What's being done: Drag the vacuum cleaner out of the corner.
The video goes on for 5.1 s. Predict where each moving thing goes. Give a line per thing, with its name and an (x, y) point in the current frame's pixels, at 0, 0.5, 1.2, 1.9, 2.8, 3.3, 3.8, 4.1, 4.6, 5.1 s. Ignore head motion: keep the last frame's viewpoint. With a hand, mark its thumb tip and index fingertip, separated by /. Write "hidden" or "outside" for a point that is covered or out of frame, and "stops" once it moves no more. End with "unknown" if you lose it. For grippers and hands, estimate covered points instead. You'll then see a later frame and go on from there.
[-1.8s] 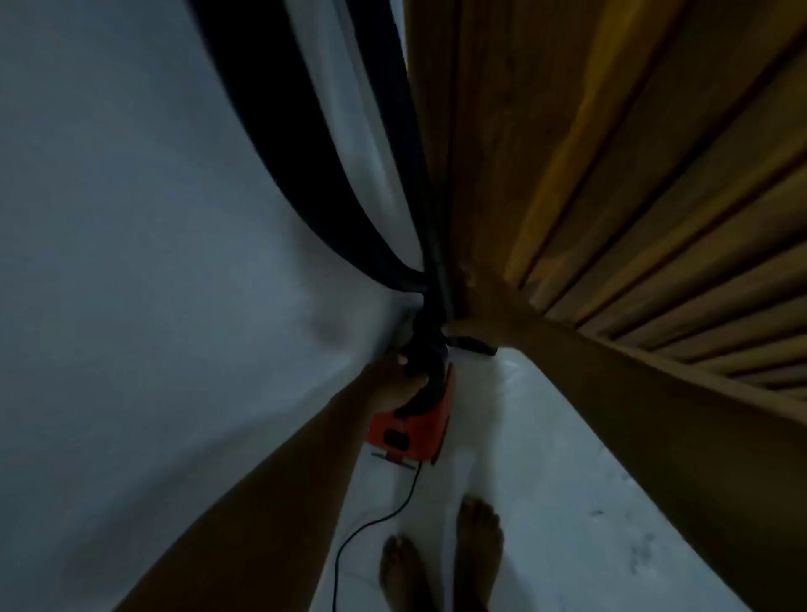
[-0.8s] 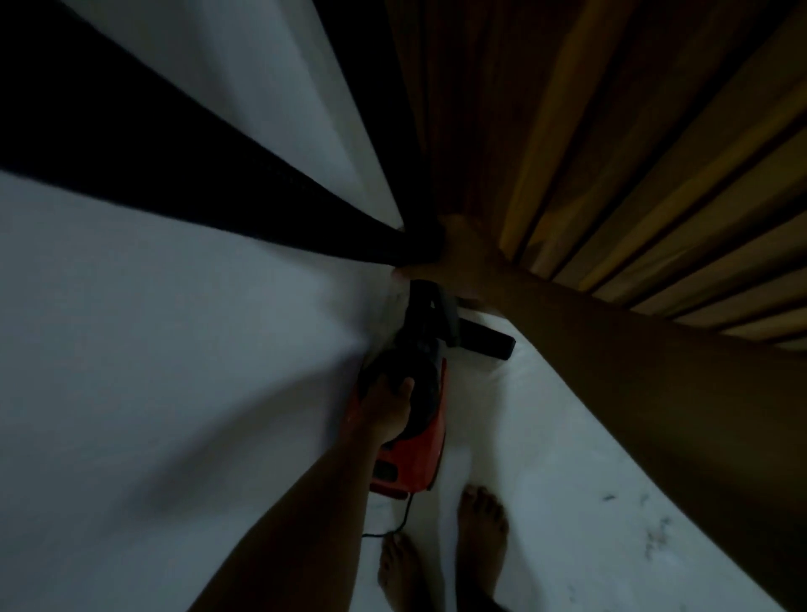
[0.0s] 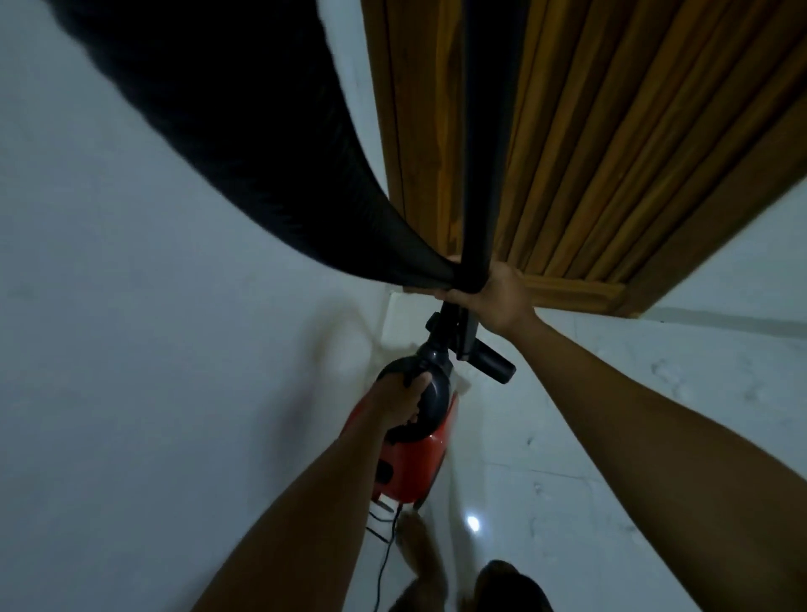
red and black vacuum cleaner canister: (410, 432) outside hidden hidden outside outside outside outside outside outside
black vacuum wand with hose and floor nozzle: (475, 259) (637, 527) outside hidden outside outside outside outside outside outside
left hand: (427, 376)/(422, 402) (509, 604)/outside outside unknown
right hand: (438, 296)/(445, 266) (561, 555)/(579, 488) outside unknown

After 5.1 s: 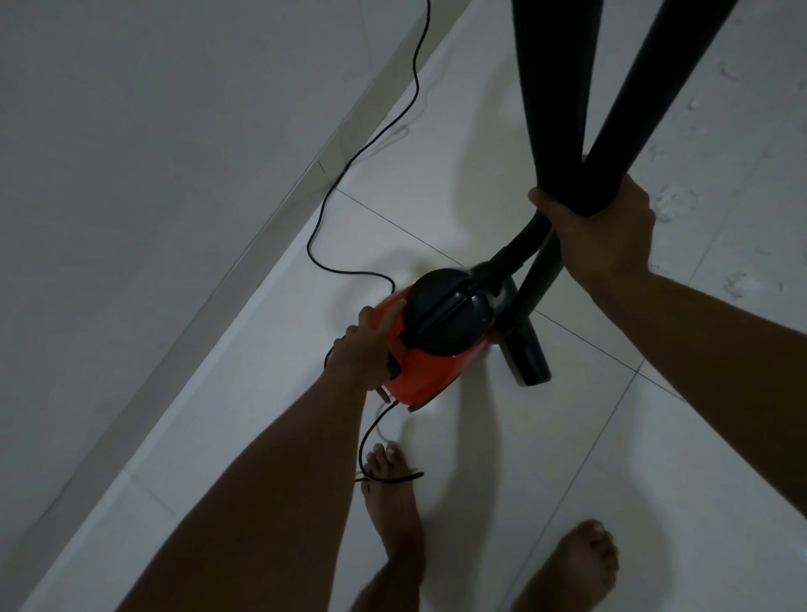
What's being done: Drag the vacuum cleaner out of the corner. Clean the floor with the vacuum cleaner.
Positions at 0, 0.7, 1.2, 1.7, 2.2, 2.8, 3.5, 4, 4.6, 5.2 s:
black vacuum wand with hose and floor nozzle: (600, 179) (577, 181) (584, 179) (615, 153) outside hidden hidden hidden hidden hidden
left hand: (396, 373)/(400, 301) (395, 366)/(404, 304) (395, 356)/(401, 304) (523, 232)/(479, 153) unknown
right hand: (527, 185)/(569, 172) (510, 191)/(556, 175) (516, 190)/(561, 177) (546, 178)/(583, 146) (594, 123)/(643, 104) unknown

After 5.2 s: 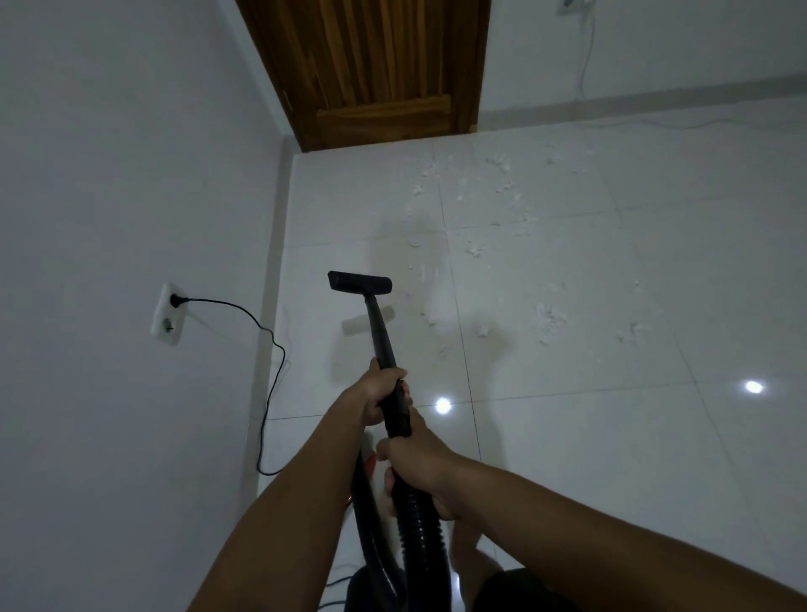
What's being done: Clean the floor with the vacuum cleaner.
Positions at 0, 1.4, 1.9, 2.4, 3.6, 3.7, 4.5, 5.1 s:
black vacuum wand with hose and floor nozzle: (388, 372) (481, 534) (489, 545) (491, 562) (490, 593) (488, 590) (487, 590) (486, 577)
left hand: (405, 377)/(396, 367) (484, 526)/(466, 497) (492, 542)/(472, 509) (493, 564)/(478, 534) (494, 584)/(473, 557) stops
right hand: (383, 455)/(389, 402) outside/(493, 605) outside/(504, 609) outside outside outside outside outside

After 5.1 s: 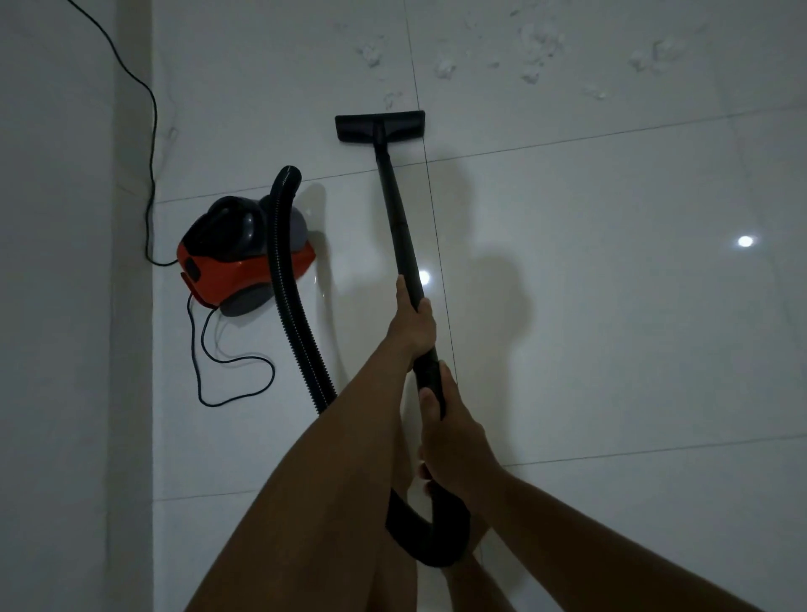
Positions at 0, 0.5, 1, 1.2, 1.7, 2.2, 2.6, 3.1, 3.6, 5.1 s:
black vacuum wand with hose and floor nozzle: (412, 284) (405, 245) (387, 182) (377, 153) (368, 90) (370, 40) (346, 16) (307, 4) outside outside
left hand: (425, 298)/(399, 276) (419, 258)/(394, 238) (401, 197)/(377, 182) (391, 169)/(367, 154) (381, 109)/(358, 99) (388, 68)/(361, 64) (366, 46)/(337, 50) (327, 30)/(301, 35) outside outside
right hand: (419, 386)/(431, 359) (417, 337)/(424, 313) (393, 263)/(405, 243) (381, 228)/(394, 210) (374, 149)/(390, 141) (381, 94)/(394, 92) (358, 54)/(367, 67) (315, 32)/(325, 48) outside outside

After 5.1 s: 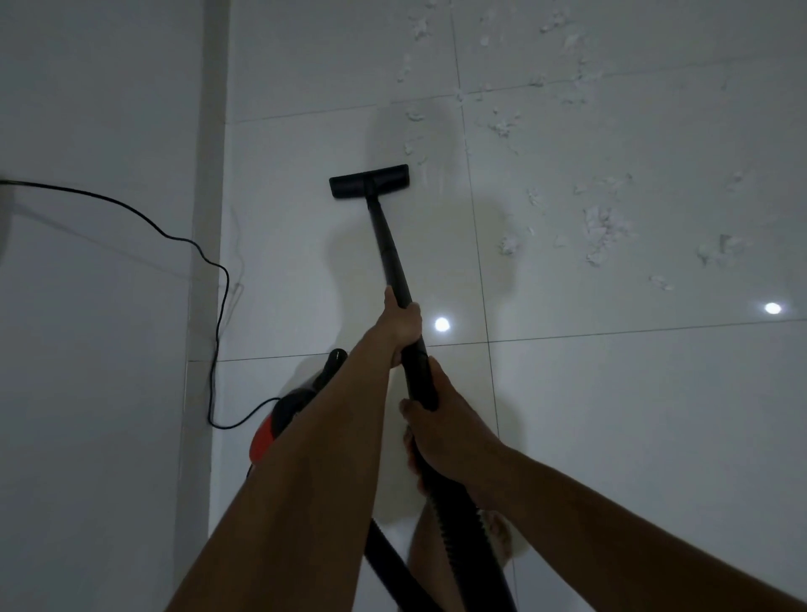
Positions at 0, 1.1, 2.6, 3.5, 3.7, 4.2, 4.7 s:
black vacuum wand with hose and floor nozzle: (401, 293) (441, 266) (416, 132) (379, 139) (374, 125) (414, 106) (442, 125)
left hand: (414, 305)/(387, 285) (453, 284)/(424, 261) (430, 155)/(404, 145) (393, 164)/(370, 158) (389, 149)/(365, 144) (424, 129)/(400, 129) (451, 145)/(425, 138)
right hand: (402, 400)/(412, 351) (442, 364)/(450, 325) (415, 195)/(430, 172) (383, 195)/(393, 167) (379, 174)/(385, 154) (424, 144)/(425, 139) (447, 177)/(459, 160)

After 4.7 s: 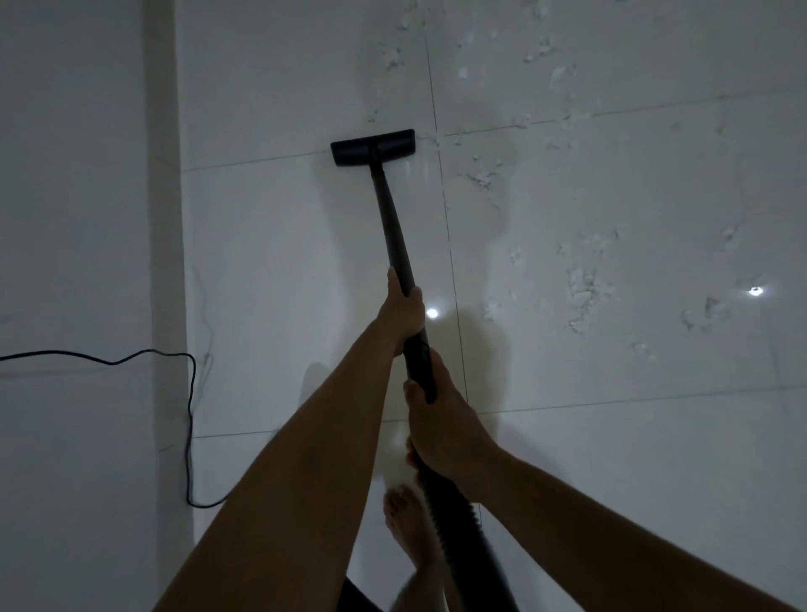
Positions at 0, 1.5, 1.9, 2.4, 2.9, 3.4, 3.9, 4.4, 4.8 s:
black vacuum wand with hose and floor nozzle: (405, 280) (397, 262) (396, 255) (392, 217) (362, 172) (333, 112) (327, 72) (321, 58) (309, 27)
left hand: (418, 288)/(391, 268) (409, 270)/(386, 249) (405, 256)/(383, 235) (402, 226)/(379, 207) (375, 183)/(354, 167) (349, 127)/(329, 112) (342, 88)/(324, 74) (337, 80)/(318, 69) (327, 48)/(306, 38)
right hand: (407, 380)/(422, 339) (398, 351)/(415, 318) (394, 333)/(408, 302) (396, 295)/(408, 263) (357, 242)/(376, 216) (322, 176)/(341, 151) (316, 126)/(335, 106) (310, 114)/(326, 94) (297, 76)/(315, 63)

